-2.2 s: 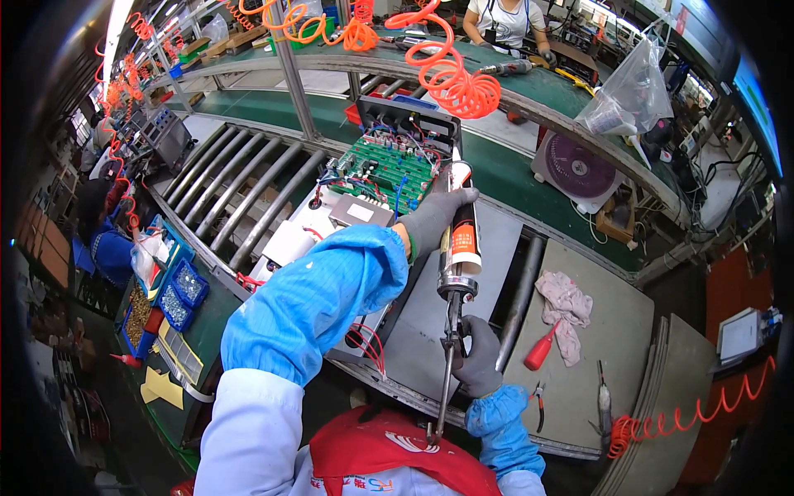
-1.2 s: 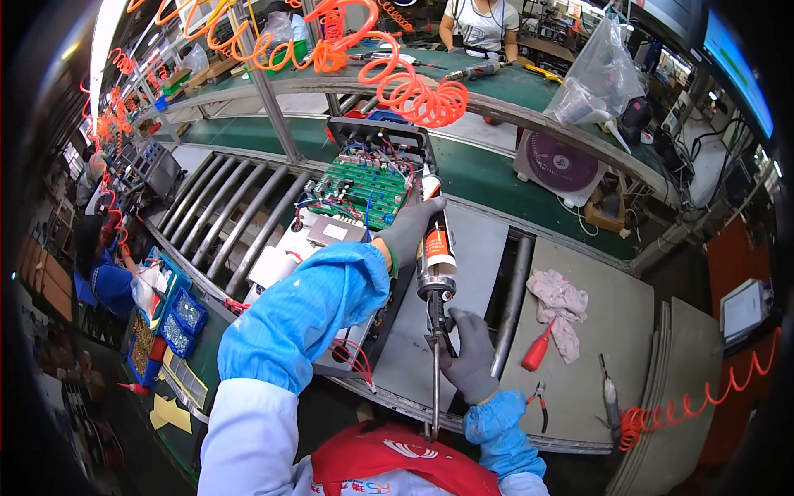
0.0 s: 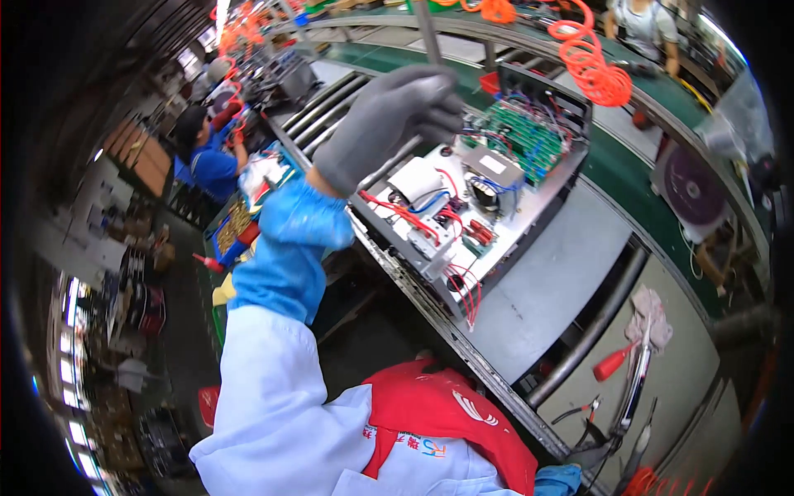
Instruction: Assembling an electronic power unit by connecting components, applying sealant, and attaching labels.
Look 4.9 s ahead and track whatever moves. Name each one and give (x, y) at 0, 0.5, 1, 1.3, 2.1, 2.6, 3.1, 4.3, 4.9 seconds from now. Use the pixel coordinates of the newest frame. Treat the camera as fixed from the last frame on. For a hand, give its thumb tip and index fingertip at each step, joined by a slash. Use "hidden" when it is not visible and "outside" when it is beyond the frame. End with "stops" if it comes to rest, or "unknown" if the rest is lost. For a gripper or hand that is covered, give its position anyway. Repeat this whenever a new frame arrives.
metal tweezers: hidden hidden (286, 276) (286, 276) (280, 299) (280, 297) (284, 299) hidden (721, 362)
small white barcode label: hidden hidden hidden hidden hidden hidden (280, 306) hidden (732, 349)
left hand: (431, 81)/(446, 81) (304, 306)/(307, 306) (266, 347)/(270, 345) (266, 362)/(269, 361) (278, 312)/(277, 302) (275, 312)/(274, 303) (277, 314)/(276, 303) (290, 273)/(296, 262) (326, 178)/(338, 171)
right hand: (607, 437)/(603, 435) (535, 370)/(541, 364) (280, 295)/(286, 284) (283, 285)/(287, 276) (282, 295)/(282, 292) (281, 298)/(278, 294) (283, 301)/(282, 296) (552, 395)/(550, 393) (716, 365)/(716, 361)

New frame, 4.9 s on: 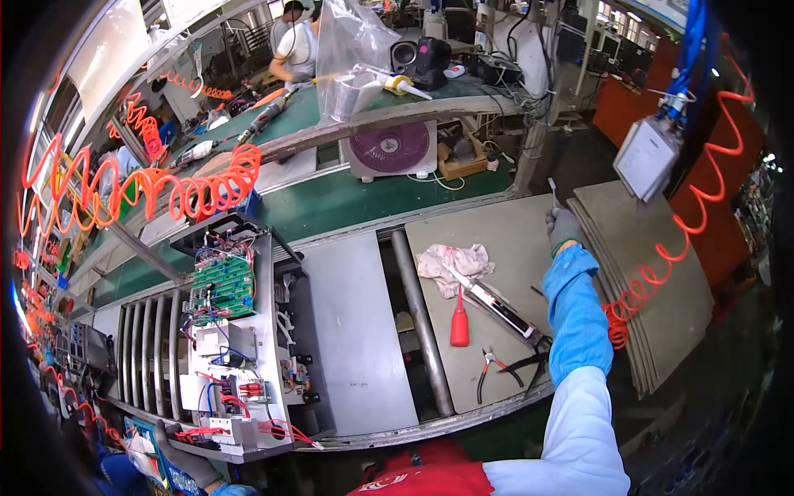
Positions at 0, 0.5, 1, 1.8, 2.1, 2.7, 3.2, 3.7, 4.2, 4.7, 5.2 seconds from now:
open black power unit: (238, 347) (238, 347) (238, 347) (242, 349) (240, 332) (268, 344) stops
metal tweezers: (555, 201) (556, 179) (474, 226) (229, 402) (219, 352) (247, 381) (270, 402) (268, 392) (288, 397) (351, 479) outside
small white barcode label: (551, 184) (553, 164) (462, 210) (205, 389) (216, 390) (237, 391) (253, 392) (233, 398) hidden hidden hidden
left hand: (158, 431)/(161, 418) (161, 438)/(164, 423) (165, 441)/(170, 432) (172, 412)/(186, 401) (165, 384)/(179, 373) (180, 397)/(167, 382) (206, 406)/(198, 391) (208, 408)/(199, 396) (210, 382)/(182, 381) outside outside
right hand: (553, 208)/(549, 207) (555, 188)/(554, 183) (479, 242)/(474, 243) (238, 422)/(232, 411) (224, 369)/(222, 357) (246, 364)/(238, 348) (290, 413)/(276, 403) (292, 403)/(278, 393) (313, 413)/(303, 400) (358, 484)/(357, 479) outside

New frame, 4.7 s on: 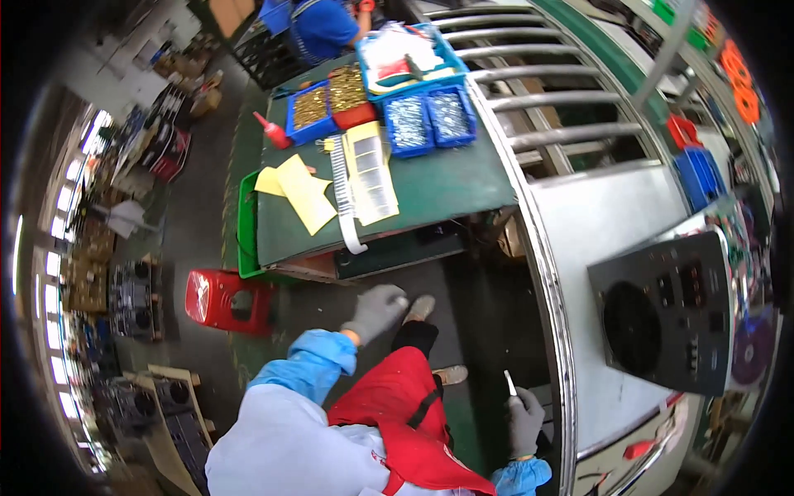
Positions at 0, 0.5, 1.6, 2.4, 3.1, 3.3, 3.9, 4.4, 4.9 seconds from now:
metal tweezers: (510, 384) (389, 185) (380, 135) (373, 164) (426, 128) (486, 184) (621, 386) hidden hidden
large silver rectangular label: hidden hidden (364, 161) (363, 165) (411, 100) (478, 141) (594, 365) (641, 366) (669, 353)
left hand: (404, 301)/(401, 296) (379, 189)/(374, 168) (373, 177)/(375, 171) (378, 205)/(375, 180) (373, 112)/(387, 125) (447, 135)/(457, 147) (583, 342)/(579, 339) (636, 350)/(632, 344) (663, 337)/(660, 329)
right hand: (513, 399)/(511, 391) (395, 192)/(393, 194) (383, 140)/(385, 139) (374, 168)/(374, 173) (425, 144)/(425, 143) (484, 202)/(483, 197) (598, 388)/(598, 378) (640, 388)/(641, 387) (665, 373)/(672, 370)

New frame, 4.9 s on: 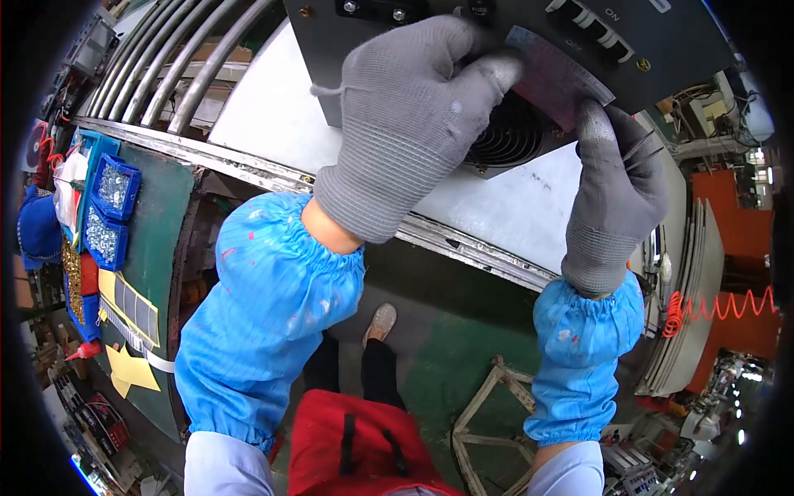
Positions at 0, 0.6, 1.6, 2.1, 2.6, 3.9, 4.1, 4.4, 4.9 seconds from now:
metal tweezers: hidden hidden hidden hidden (323, 366) hidden hidden hidden (187, 370)
large silver rectangular label: (557, 77) (561, 71) (569, 82) (585, 84) (585, 84) hidden hidden hidden hidden
black cable with pink terminals: hidden hidden hidden hidden hidden (205, 369) (209, 366) (211, 369) (168, 396)
left hand: (510, 65)/(492, 60) (521, 54)/(498, 53) (501, 71)/(521, 52) (508, 72)/(550, 62) (293, 357)/(295, 357) (209, 379)/(208, 377) (211, 363)/(209, 362) (215, 368)/(212, 366) (165, 393)/(170, 393)
right hand: (589, 113)/(593, 99) (595, 105)/(598, 95) (596, 117)/(597, 103) (568, 230)/(565, 216) (351, 372)/(348, 352) (149, 307)/(140, 282) (145, 314)/(137, 288) (141, 322)/(137, 291) (148, 316)/(143, 287)

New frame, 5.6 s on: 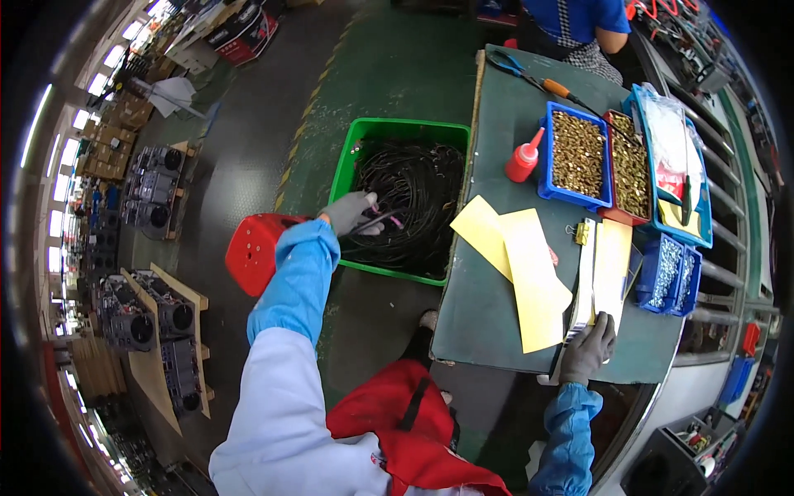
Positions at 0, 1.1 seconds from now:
black cable with pink terminals: (378, 218) (132, 453)
right hand: (591, 329)/(605, 314) (578, 354)/(605, 334)

